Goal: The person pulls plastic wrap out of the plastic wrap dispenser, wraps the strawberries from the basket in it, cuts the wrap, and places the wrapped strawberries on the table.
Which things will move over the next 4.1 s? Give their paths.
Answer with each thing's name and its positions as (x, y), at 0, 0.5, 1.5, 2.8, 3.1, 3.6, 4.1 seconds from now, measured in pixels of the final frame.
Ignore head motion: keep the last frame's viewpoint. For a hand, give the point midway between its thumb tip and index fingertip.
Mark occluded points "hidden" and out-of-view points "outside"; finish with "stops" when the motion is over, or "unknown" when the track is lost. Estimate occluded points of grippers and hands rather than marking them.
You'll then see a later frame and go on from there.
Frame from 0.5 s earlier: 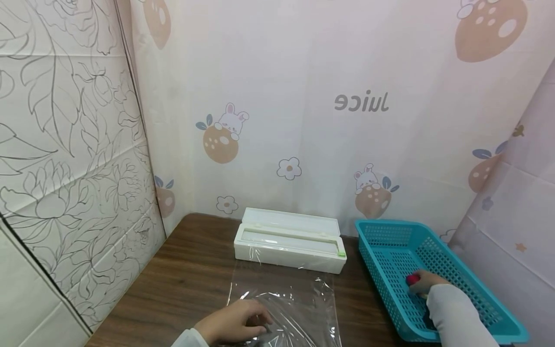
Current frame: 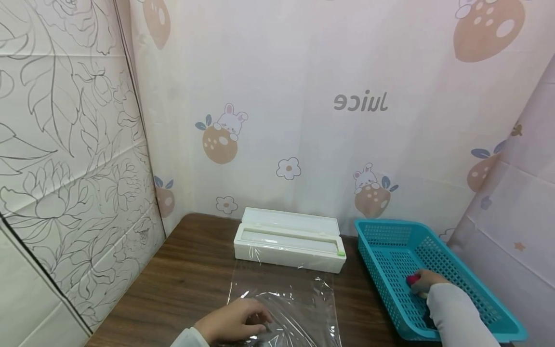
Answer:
red strawberry: hidden hidden (411, 274) (403, 262) (398, 257) (393, 252) (383, 252)
left hand: (275, 328) (274, 327) (267, 321) (250, 305) (246, 303) (242, 299) (239, 298)

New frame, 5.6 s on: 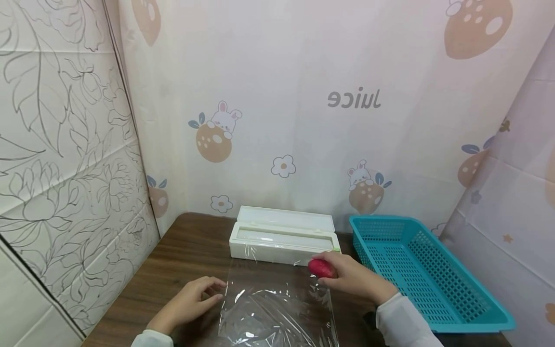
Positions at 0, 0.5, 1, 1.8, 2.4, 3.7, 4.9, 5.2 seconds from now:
red strawberry: (322, 268) (308, 281) (299, 288) (282, 305) (278, 313) (276, 321) stops
left hand: (231, 294) (233, 296) (236, 298) (245, 304) (246, 306) (255, 316) (256, 324) (255, 331)
right hand: (323, 273) (310, 284) (303, 292) (286, 310) (282, 318) (280, 326) (305, 335) (311, 337)

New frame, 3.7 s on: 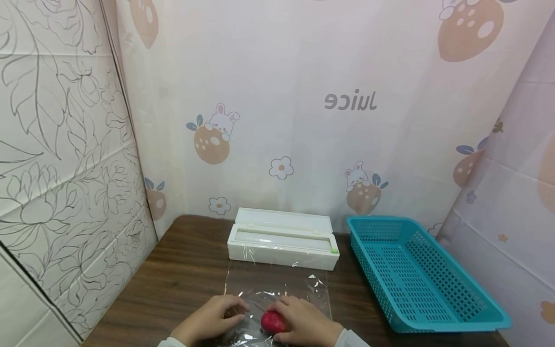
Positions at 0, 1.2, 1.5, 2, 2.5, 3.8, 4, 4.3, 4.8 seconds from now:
left hand: (254, 317) (255, 326) (253, 332) outside outside (258, 323) (259, 321) (266, 313) (293, 321)
right hand: (278, 327) (304, 335) (309, 338) outside outside (315, 323) stops

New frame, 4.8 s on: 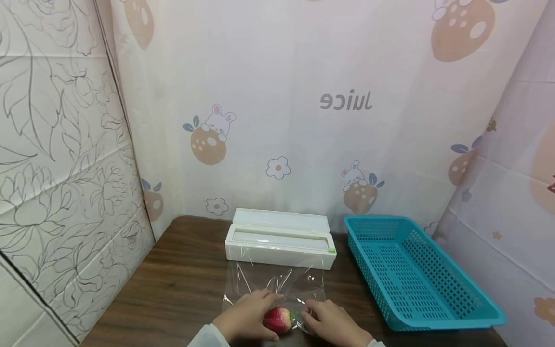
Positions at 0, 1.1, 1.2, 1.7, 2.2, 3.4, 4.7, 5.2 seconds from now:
red strawberry: (277, 320) (280, 318) (280, 317) (280, 315) (279, 317) (278, 312) (277, 310) (278, 307)
left hand: (290, 320) (289, 314) (289, 313) (290, 312) (288, 311) (288, 311) (282, 315) (283, 305)
right hand: (310, 322) (318, 317) (319, 316) (320, 299) (289, 322) (288, 315) (288, 310) (290, 305)

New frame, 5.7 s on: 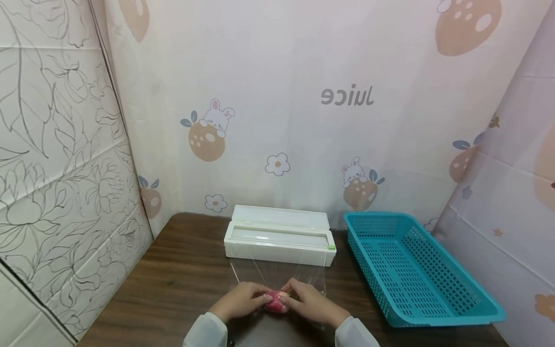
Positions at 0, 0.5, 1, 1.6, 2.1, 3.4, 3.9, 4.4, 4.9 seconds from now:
red strawberry: (277, 303) (275, 299) (276, 297) (276, 289) (277, 284) (276, 276) (275, 272) (275, 270) (276, 267)
clear plastic wrap sheet: (277, 285) (278, 283) (278, 281) (278, 278) (278, 276) (277, 272) (276, 270) stops
left hand: (281, 298) (274, 295) (285, 299) (286, 289) (284, 284) (279, 277) (277, 273) (277, 269) (274, 266)
right hand: (289, 298) (288, 295) (289, 294) (295, 290) (303, 287) (287, 273) (289, 269) stops

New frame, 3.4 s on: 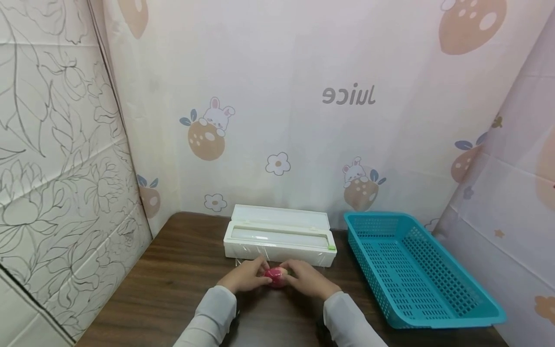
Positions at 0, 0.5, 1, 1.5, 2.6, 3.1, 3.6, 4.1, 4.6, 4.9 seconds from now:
left hand: (279, 277) (277, 273) (277, 269) (274, 267) (253, 243) (244, 230) (241, 229) (239, 233) stops
right hand: (287, 274) (289, 269) (289, 272) (289, 268) (295, 267) (298, 267) (302, 265) (309, 265) (326, 255) (333, 250)

